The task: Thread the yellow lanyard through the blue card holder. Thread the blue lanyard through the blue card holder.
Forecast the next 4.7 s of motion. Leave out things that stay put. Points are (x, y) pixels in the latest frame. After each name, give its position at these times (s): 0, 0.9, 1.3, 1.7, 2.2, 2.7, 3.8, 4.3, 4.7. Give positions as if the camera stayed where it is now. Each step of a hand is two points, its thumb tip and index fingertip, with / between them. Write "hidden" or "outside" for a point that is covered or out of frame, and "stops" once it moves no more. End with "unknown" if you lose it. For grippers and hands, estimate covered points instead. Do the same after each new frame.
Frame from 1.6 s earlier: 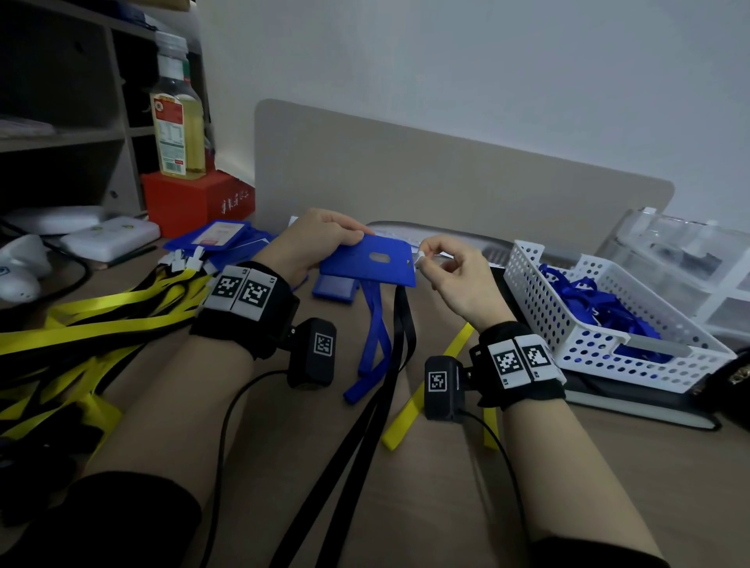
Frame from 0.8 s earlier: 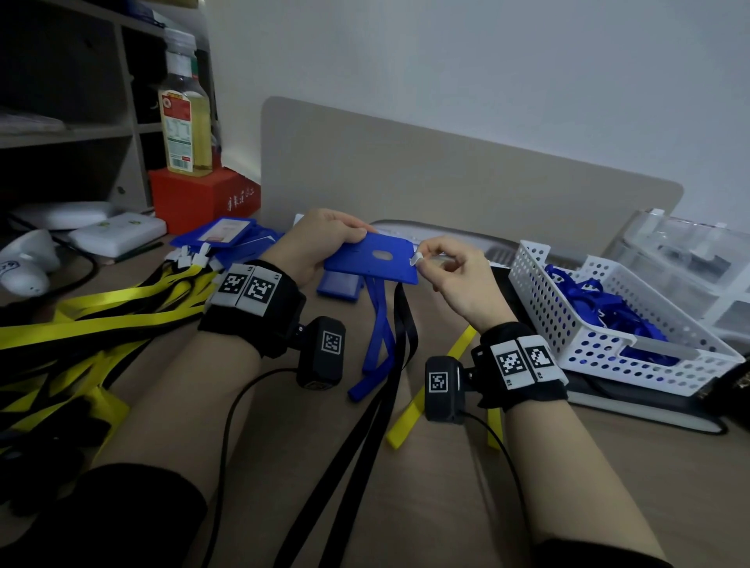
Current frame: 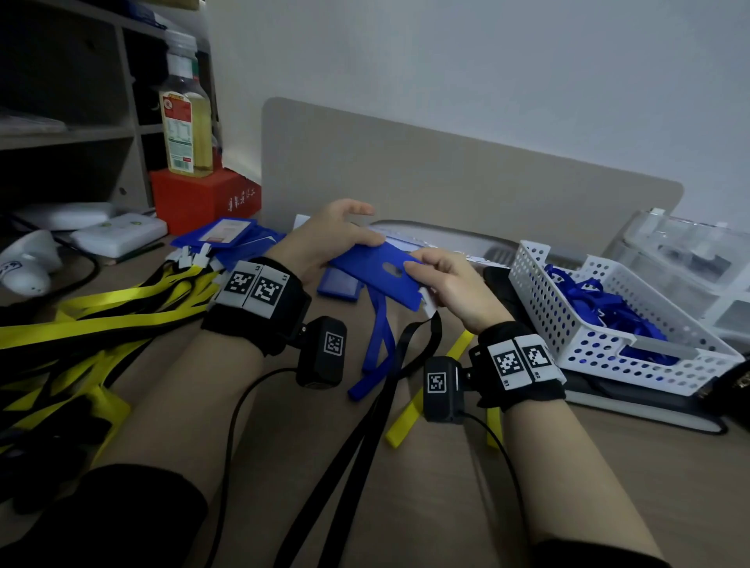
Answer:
blue card holder: (382, 271) (425, 221) (339, 224) (252, 228) (235, 240) (243, 252) stops
black lanyard: (370, 427) (315, 426) (201, 352) (103, 356) (37, 361) hidden hidden hidden hidden
blue card holder with clear window: (340, 283) (340, 283) (340, 283) hidden hidden hidden (355, 330) (376, 323) (374, 324)
blue lanyard: (377, 343) (377, 343) (377, 343) (377, 343) (377, 343) (377, 343) (377, 343) (413, 371) (413, 368)
left hand: (384, 235)/(378, 213) (360, 243)/(359, 268) (232, 244)/(233, 270) (100, 306)/(95, 327) (24, 325)/(6, 323) (174, 283)/(166, 289) (377, 324)/(358, 311) unknown
right hand: (409, 263)/(404, 272) (422, 235)/(418, 229) (342, 242)/(344, 238) (252, 246)/(256, 242) (240, 252)/(256, 261) (270, 252)/(273, 256) (375, 309)/(376, 324) stops

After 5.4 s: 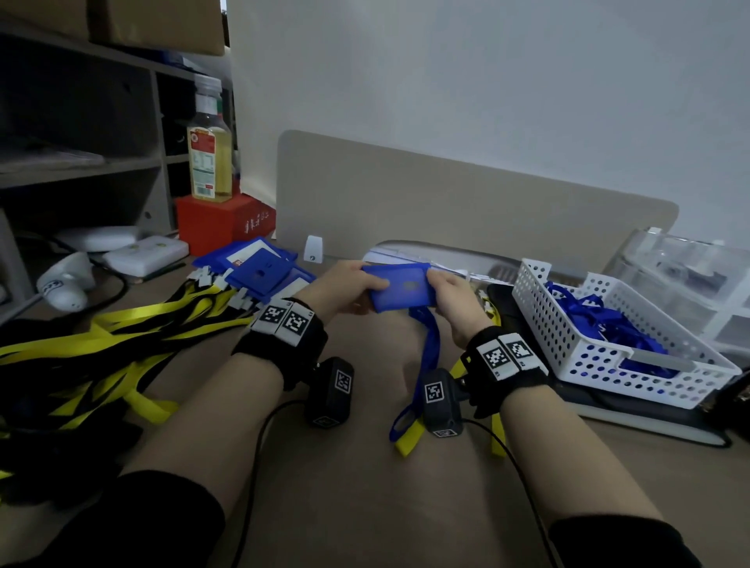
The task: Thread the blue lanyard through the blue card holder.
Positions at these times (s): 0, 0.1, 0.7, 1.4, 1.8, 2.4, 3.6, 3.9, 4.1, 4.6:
blue card holder with clear window: (398, 287) (398, 281) (388, 268) (395, 272) (386, 266) (376, 262) (410, 257) (395, 255) (389, 260) (397, 250)
left hand: (384, 285)/(387, 282) (379, 272)/(382, 272) (364, 258)/(366, 261) (370, 259)/(371, 271) (360, 249)/(361, 259) (352, 237)/(356, 247) (406, 230)/(394, 244) (378, 220)/(377, 233) (362, 228)/(367, 239) (377, 217)/(380, 227)
right hand: (428, 271)/(413, 279) (430, 264)/(414, 278) (435, 257)/(424, 280) (444, 258)/(420, 274) (428, 265)/(418, 279) (420, 272)/(422, 288) (440, 267)/(426, 274) (435, 264)/(421, 276) (436, 260)/(425, 277) (439, 257)/(414, 273)

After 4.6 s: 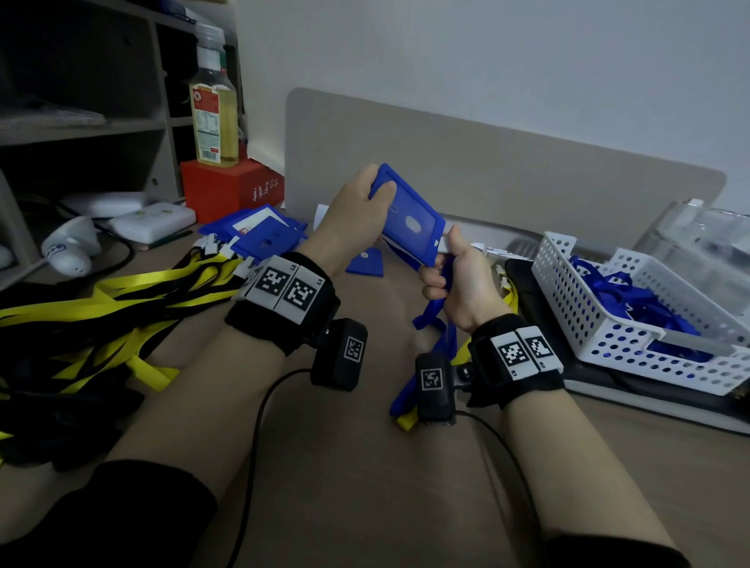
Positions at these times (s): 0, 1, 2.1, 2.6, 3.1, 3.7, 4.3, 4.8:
blue card holder with clear window: (409, 218) (410, 185) (378, 147) (440, 190) (489, 209) (499, 219) (394, 227) (418, 239)
blue lanyard: (436, 319) (417, 302) (402, 275) (486, 237) (606, 283) hidden hidden hidden
left hand: (387, 180)/(391, 191) (374, 190)/(403, 206) (344, 168)/(372, 177) (401, 190)/(413, 199) (452, 207)/(466, 213) (465, 217)/(480, 221) (367, 228)/(380, 231) (387, 236)/(401, 242)
right hand: (454, 226)/(426, 242) (452, 220)/(447, 216) (384, 286)/(379, 293) (499, 236)/(494, 245) (623, 268)/(621, 274) (547, 254)/(539, 251) (440, 278)/(447, 272) (488, 296)/(494, 297)

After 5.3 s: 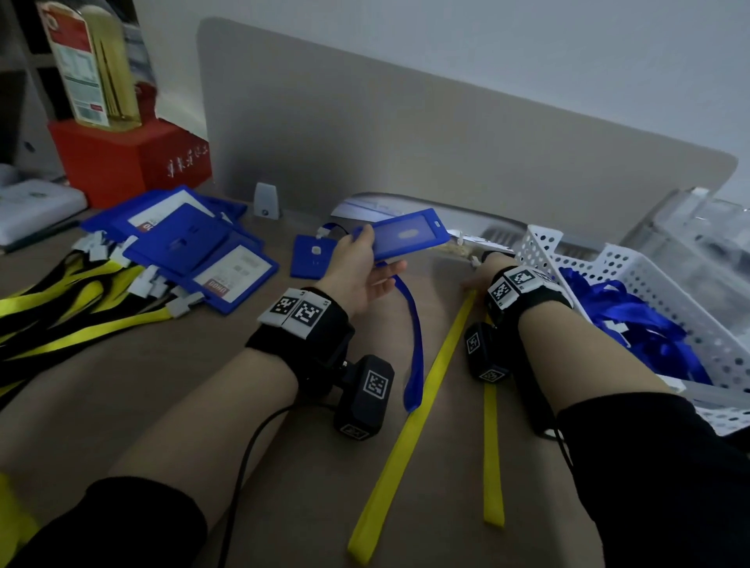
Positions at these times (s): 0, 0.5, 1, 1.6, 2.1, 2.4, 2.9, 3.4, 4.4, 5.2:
blue card holder with clear window: (404, 235) (400, 241) (375, 261) (366, 264) (363, 261) (361, 260) (346, 291) (344, 296) (345, 274) (366, 323)
yellow lanyard: (428, 392) (418, 471) hidden hidden hidden hidden hidden hidden hidden hidden
left hand: (369, 226)/(380, 234) (366, 231)/(372, 236) (344, 270)/(359, 243) (346, 248)/(362, 264) (354, 251)/(361, 261) (354, 254)/(358, 259) (343, 244)/(349, 267) (346, 264)/(352, 280) (335, 260)/(333, 284) (354, 290)/(331, 320)
right hand: (464, 285)/(477, 283) (461, 306)/(469, 303) (445, 273)/(439, 276) (359, 257)/(353, 284) (366, 271)/(369, 286) (380, 266)/(384, 285) (355, 267)/(346, 270) (354, 270)/(347, 282) (354, 271)/(347, 287) (360, 276)/(361, 289)

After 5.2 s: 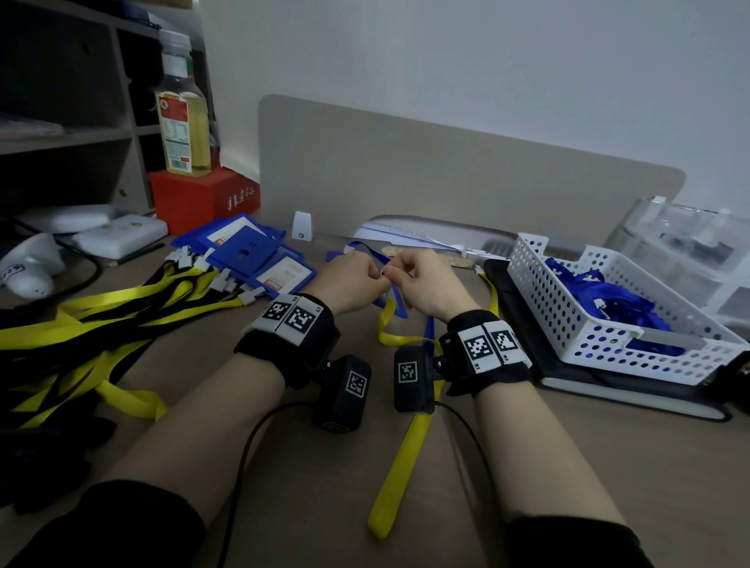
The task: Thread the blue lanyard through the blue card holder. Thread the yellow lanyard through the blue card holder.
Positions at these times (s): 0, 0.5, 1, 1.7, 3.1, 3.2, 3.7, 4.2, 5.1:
blue card holder with clear window: (393, 299) (387, 299) (386, 292) (362, 240) (356, 240) (360, 247) (382, 231) (394, 237) (244, 244)
yellow lanyard: (420, 422) (420, 423) (419, 421) (423, 419) (421, 420) (422, 421) (421, 419) (343, 394) (95, 308)
left hand: (382, 276)/(367, 296) (370, 279)/(370, 283) (372, 276)/(376, 273) (352, 226)/(361, 226) (338, 230)/(349, 211) (347, 237)/(347, 201) (354, 200)/(335, 203) (345, 249)/(346, 277) (37, 288)/(13, 280)
right hand: (386, 265)/(387, 276) (386, 270)/(388, 288) (382, 272)/(391, 282) (400, 260)/(408, 261) (395, 248)/(381, 245) (404, 240)/(393, 232) (397, 244)/(399, 252) (393, 251)/(390, 246) (238, 255)/(255, 261)

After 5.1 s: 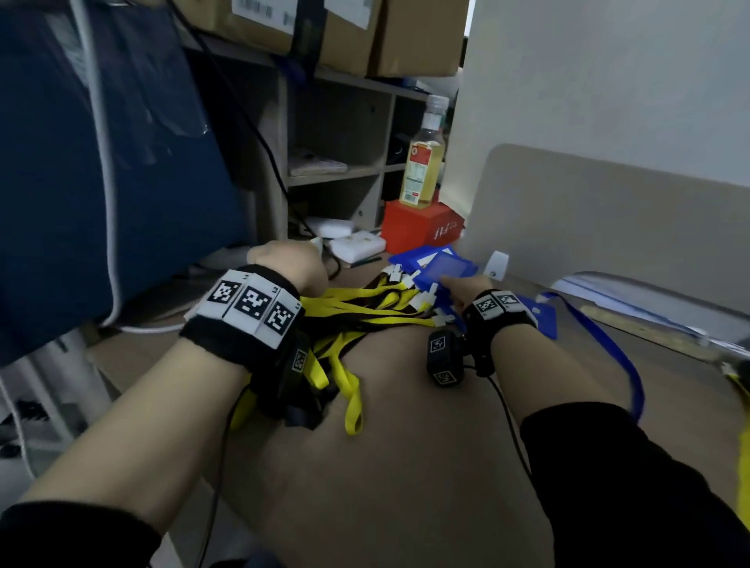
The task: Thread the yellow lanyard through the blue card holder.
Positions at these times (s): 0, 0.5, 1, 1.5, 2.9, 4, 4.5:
yellow lanyard: (346, 299) (380, 304) (308, 337) stops
blue card holder: (544, 320) (544, 320) (544, 320) (544, 320) (543, 312) (578, 340) (570, 324)
blue lanyard: (607, 342) (607, 342) (607, 342) (607, 342) (632, 452) (655, 427) (645, 403)
left hand: (319, 276)/(306, 267) (360, 299)/(347, 296) (430, 305)/(413, 302) (546, 348)/(531, 339) (531, 307)/(524, 315) (569, 323)/(572, 333) (554, 302)/(555, 305)
right hand: (438, 280)/(450, 289) (451, 285)/(451, 293) (488, 297)/(488, 301) (613, 351)/(603, 360) (521, 333)/(530, 308) (564, 328)/(585, 344) (624, 315)/(617, 340)

